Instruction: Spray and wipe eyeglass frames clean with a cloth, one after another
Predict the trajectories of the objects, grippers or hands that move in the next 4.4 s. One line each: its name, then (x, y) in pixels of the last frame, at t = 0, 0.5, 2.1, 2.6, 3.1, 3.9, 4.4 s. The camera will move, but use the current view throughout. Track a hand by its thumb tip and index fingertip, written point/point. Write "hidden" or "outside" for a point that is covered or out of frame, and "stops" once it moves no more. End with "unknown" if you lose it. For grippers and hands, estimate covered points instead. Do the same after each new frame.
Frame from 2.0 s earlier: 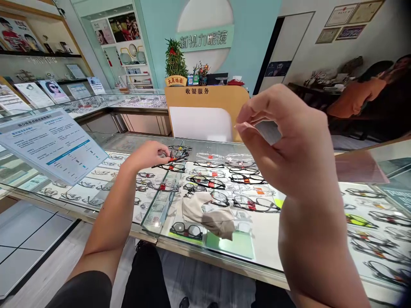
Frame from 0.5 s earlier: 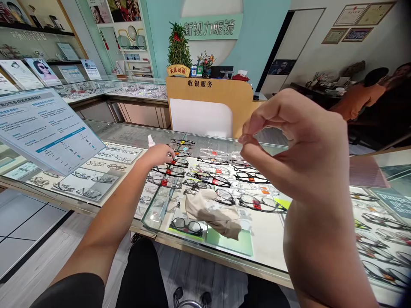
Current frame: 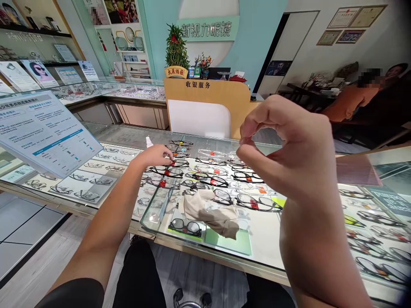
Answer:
black-framed eyeglasses: (168, 172) (194, 98) (168, 145) hidden hidden (108, 49) hidden
left hand: (174, 164)/(173, 162) (192, 149)/(188, 151) (191, 163)/(191, 163) (179, 146)/(183, 146) (167, 93)/(169, 102) (165, 106)/(167, 118) (169, 108)/(171, 122)
right hand: (248, 148)/(251, 143) (236, 137)/(238, 136) unknown

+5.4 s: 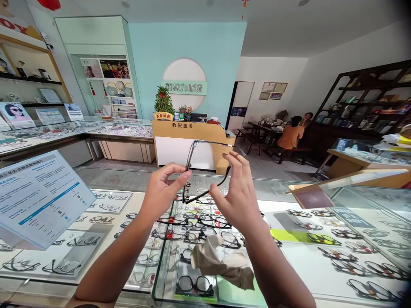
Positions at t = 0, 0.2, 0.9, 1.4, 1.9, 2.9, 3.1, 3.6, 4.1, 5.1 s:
black-framed eyeglasses: (190, 170) (183, 165) (201, 172) (209, 180) (220, 192) (201, 212) (199, 212) (206, 204) (213, 199) (227, 189)
small white spray bottle: (153, 194) (153, 194) (153, 194) (153, 194) (155, 191) (181, 206) (185, 206) (184, 213) (166, 194) (156, 193)
left hand: (191, 172)/(188, 176) (185, 167)/(182, 170) (199, 180)/(200, 182) (148, 175)/(146, 177) (161, 188)/(158, 189) (180, 189)/(182, 212) (187, 195)/(185, 214) (194, 206)/(183, 220) (164, 181)/(168, 194) unknown
right hand: (215, 182)/(221, 156) (213, 186)/(212, 164) (189, 196)/(189, 181) (203, 195)/(197, 184) (217, 200)/(209, 189) (202, 218)/(188, 218) (200, 220)/(186, 221) (210, 208)/(194, 203) (218, 202)/(203, 197) (230, 192)/(219, 186)

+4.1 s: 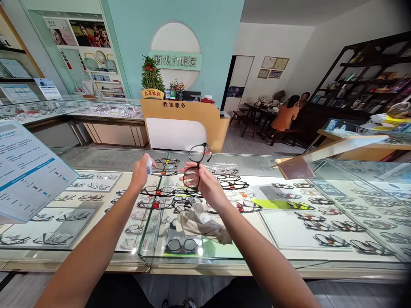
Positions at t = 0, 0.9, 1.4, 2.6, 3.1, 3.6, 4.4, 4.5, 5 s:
black-framed eyeglasses: (195, 165) (211, 157) (213, 156) (211, 158) (207, 153) (192, 129) (197, 132) (195, 133) (191, 132)
small white spray bottle: (149, 165) (138, 165) (133, 165) stops
beige cleaning cloth: (202, 223) (202, 223) (202, 223) (192, 231) (179, 195) (164, 169) (168, 153) (164, 156) (172, 165)
right hand: (199, 167)/(186, 165) (212, 158)/(203, 155) (215, 156)/(206, 154) (212, 158)/(203, 155) (214, 153)/(199, 151) (200, 127)/(180, 132) (197, 128)/(186, 133) (194, 130)/(185, 137) (190, 134)/(179, 134)

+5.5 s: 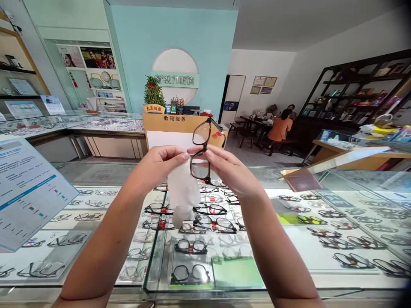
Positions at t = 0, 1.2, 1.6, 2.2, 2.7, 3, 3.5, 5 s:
black-framed eyeglasses: (203, 151) (207, 144) (207, 144) (207, 144) (208, 142) (210, 141) (208, 141) (197, 158)
beige cleaning cloth: (183, 189) (191, 183) (202, 176) (200, 173) (201, 171) (203, 172) (202, 171) (188, 162)
left hand: (194, 153)/(186, 164) (205, 157)/(188, 168) (204, 154)/(200, 157) (214, 165)/(207, 155) (206, 152)/(202, 160) (204, 155)/(203, 161) (216, 167)/(207, 155) (186, 143)/(188, 146)
right hand: (204, 151)/(189, 150) (204, 146)/(190, 144) (205, 148)/(189, 143) (207, 146)/(189, 146) (209, 143)/(192, 145) (213, 142)/(199, 143) (210, 143)/(193, 143) (198, 152)/(194, 171)

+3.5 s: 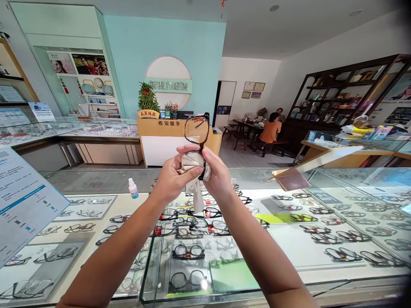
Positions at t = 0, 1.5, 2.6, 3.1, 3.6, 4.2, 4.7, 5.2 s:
black-framed eyeglasses: (198, 147) (189, 163) (188, 165) (186, 166) (188, 165) (186, 167) (183, 169) (193, 164)
beige cleaning cloth: (195, 175) (181, 167) (181, 170) (178, 171) (181, 169) (179, 170) (176, 171) (183, 167)
left hand: (207, 171)/(199, 159) (178, 149)/(181, 152) (181, 155)/(179, 154) (178, 151)/(173, 159) (183, 162)/(180, 154) (172, 144)/(173, 159) (186, 154)/(176, 155) (182, 157)/(183, 149)
right hand: (200, 148)/(185, 149) (190, 157)/(187, 175) (189, 159)/(186, 178) (185, 162)/(182, 183) (188, 161)/(186, 181) (184, 163)/(181, 182) (181, 168)/(177, 188) (192, 159)/(189, 180)

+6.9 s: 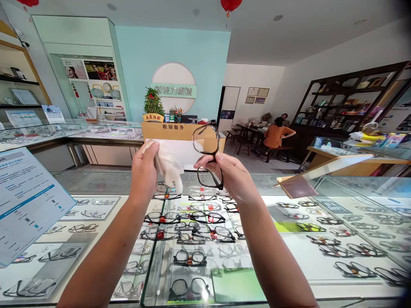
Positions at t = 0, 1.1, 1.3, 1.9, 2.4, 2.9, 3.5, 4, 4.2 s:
black-framed eyeglasses: (209, 156) (193, 179) (193, 179) (196, 184) (206, 176) (191, 151) (194, 146) stops
beige cleaning cloth: (166, 164) (170, 169) (170, 170) (174, 180) (163, 170) (144, 158) (151, 156) stops
left hand: (161, 140)/(162, 150) (195, 200)/(186, 160) (195, 201)/(187, 161) (199, 205)/(188, 166) (193, 192)/(171, 157) (185, 170)/(147, 148) (182, 163)/(156, 143) (185, 158)/(161, 146) (186, 157)/(164, 145)
right hand: (215, 153)/(200, 166) (211, 184)/(209, 207) (211, 184)/(209, 209) (213, 186)/(212, 212) (231, 164)/(216, 167) (207, 167)/(223, 138) (209, 161)/(221, 139) stops

